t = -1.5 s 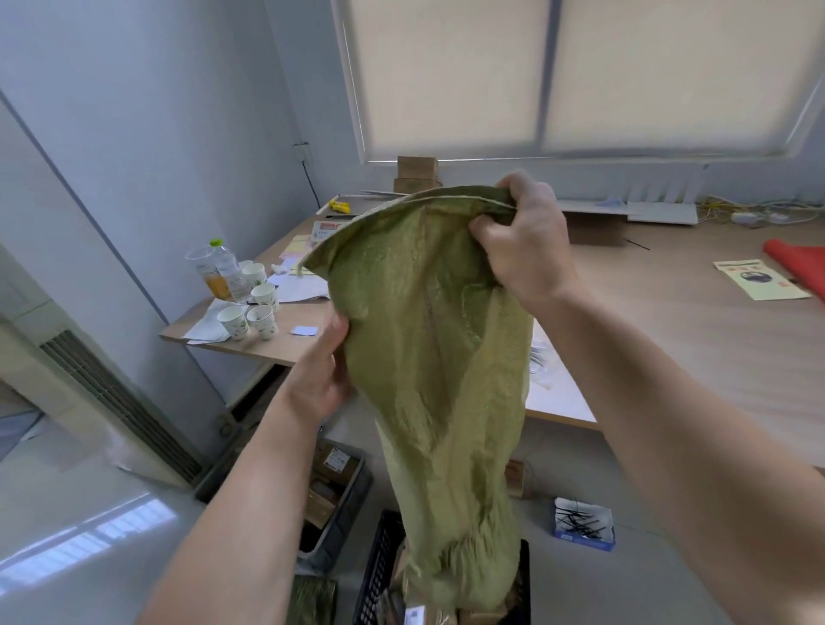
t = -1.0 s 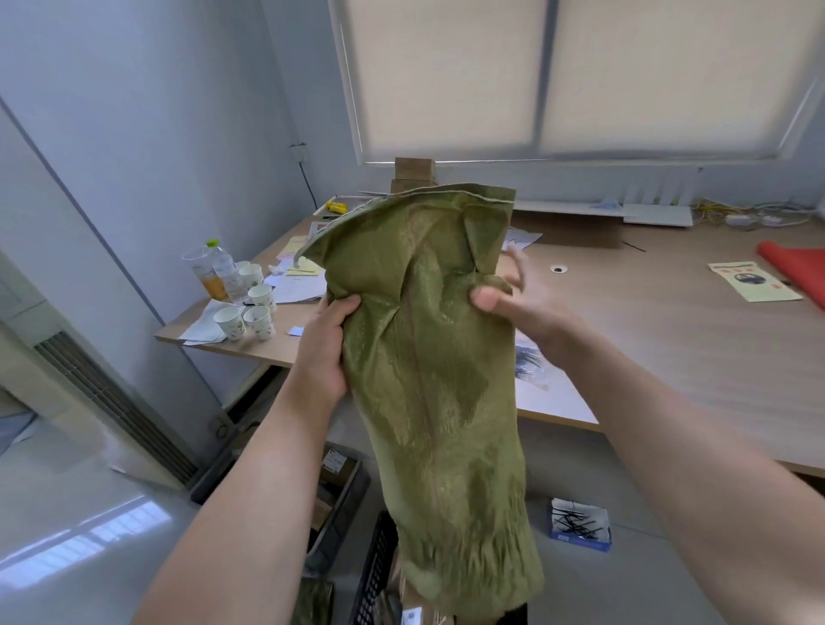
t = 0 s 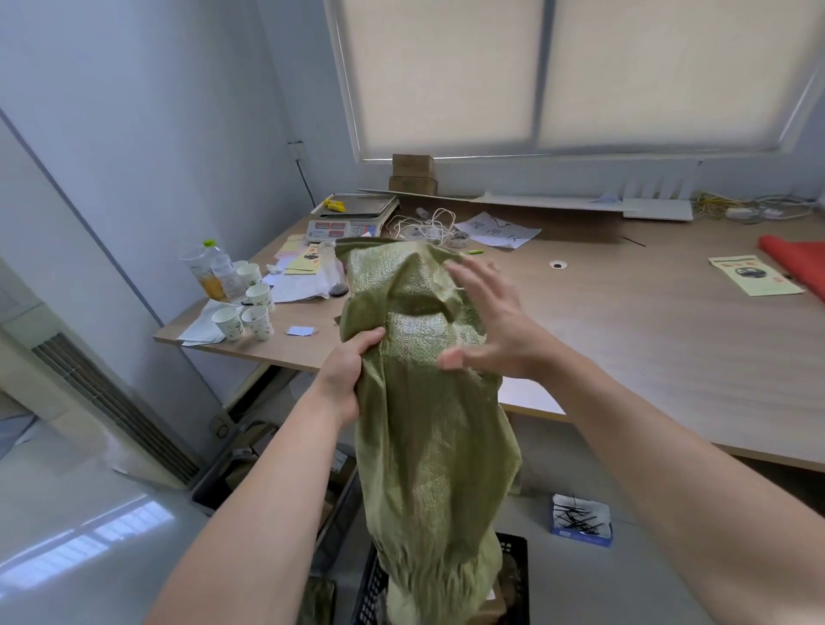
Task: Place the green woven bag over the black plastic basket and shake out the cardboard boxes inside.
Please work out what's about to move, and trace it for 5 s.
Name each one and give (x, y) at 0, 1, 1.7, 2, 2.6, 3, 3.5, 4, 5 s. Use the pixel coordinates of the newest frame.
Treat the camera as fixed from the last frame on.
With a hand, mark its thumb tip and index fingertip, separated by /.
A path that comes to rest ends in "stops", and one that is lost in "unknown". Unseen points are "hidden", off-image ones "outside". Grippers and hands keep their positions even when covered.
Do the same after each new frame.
green woven bag: (428, 419) (478, 436) (427, 450) (446, 437) (475, 452) (448, 443) (495, 416) (503, 391) (512, 397)
left hand: (383, 333)/(406, 336) (404, 383)/(408, 336) (381, 357)/(390, 359) (412, 345)/(360, 305) (414, 383)/(415, 378) (399, 367)/(412, 368) (482, 336)/(431, 268) (440, 307)/(428, 275) (447, 274)/(424, 271)
right hand: (433, 357)/(447, 255) (454, 345)/(446, 312) (450, 363)/(445, 340) (478, 332)/(481, 313) (450, 363)/(483, 267) (470, 385)/(471, 308) (516, 325)/(536, 311) (555, 299)/(556, 278) (551, 313)/(529, 298)

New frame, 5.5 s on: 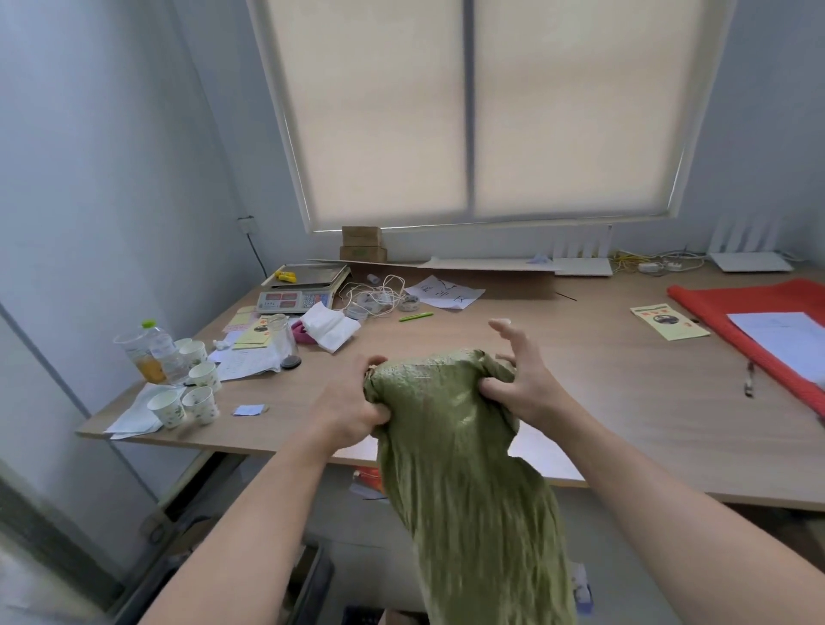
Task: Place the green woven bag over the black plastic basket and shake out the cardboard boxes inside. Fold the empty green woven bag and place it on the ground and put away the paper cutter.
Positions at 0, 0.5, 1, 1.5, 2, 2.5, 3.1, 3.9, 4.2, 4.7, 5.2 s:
green woven bag: (467, 483) (435, 479) (459, 485) (440, 479) (421, 478) (460, 484) (415, 474) (418, 498) (449, 556) outside outside
left hand: (385, 416)/(391, 364) (369, 401)/(381, 377) (430, 433)/(388, 327) (380, 394)/(378, 357) (377, 373)/(390, 398) (388, 425)/(386, 372) (366, 406)/(362, 396) (367, 462)/(355, 399) (399, 535)/(381, 463) outside/(455, 616) outside
right hand: (482, 382)/(486, 326) (456, 443)/(452, 348) (479, 393)/(475, 387) (447, 445)/(435, 349) (468, 418)/(450, 358) (478, 399)/(472, 354) (457, 429)/(438, 341) (436, 480)/(470, 392) (508, 531)/(501, 467) outside outside

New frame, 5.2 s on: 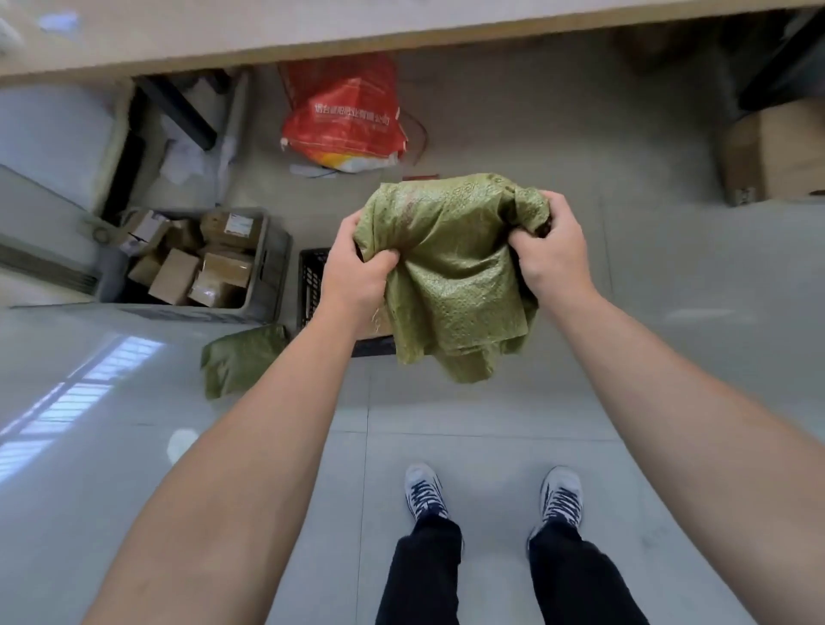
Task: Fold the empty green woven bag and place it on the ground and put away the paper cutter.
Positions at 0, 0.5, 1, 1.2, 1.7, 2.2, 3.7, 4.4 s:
green woven bag: (451, 268) (475, 377) (472, 365) (463, 366) (443, 386) (451, 380) (445, 370) (452, 368)
left hand: (393, 256)/(375, 217) (442, 366)/(437, 348) (445, 364)/(443, 353) (434, 376)/(437, 369) (426, 394)/(412, 373) (440, 383)/(429, 354) (430, 360)/(397, 353) (433, 365)/(425, 353)
right hand: (516, 235)/(517, 201) (502, 361)/(505, 341) (501, 362)/(500, 356) (492, 365)/(493, 356) (466, 377)/(468, 375) (470, 369)/(477, 366) (470, 361)/(475, 345) (499, 351)/(503, 340)

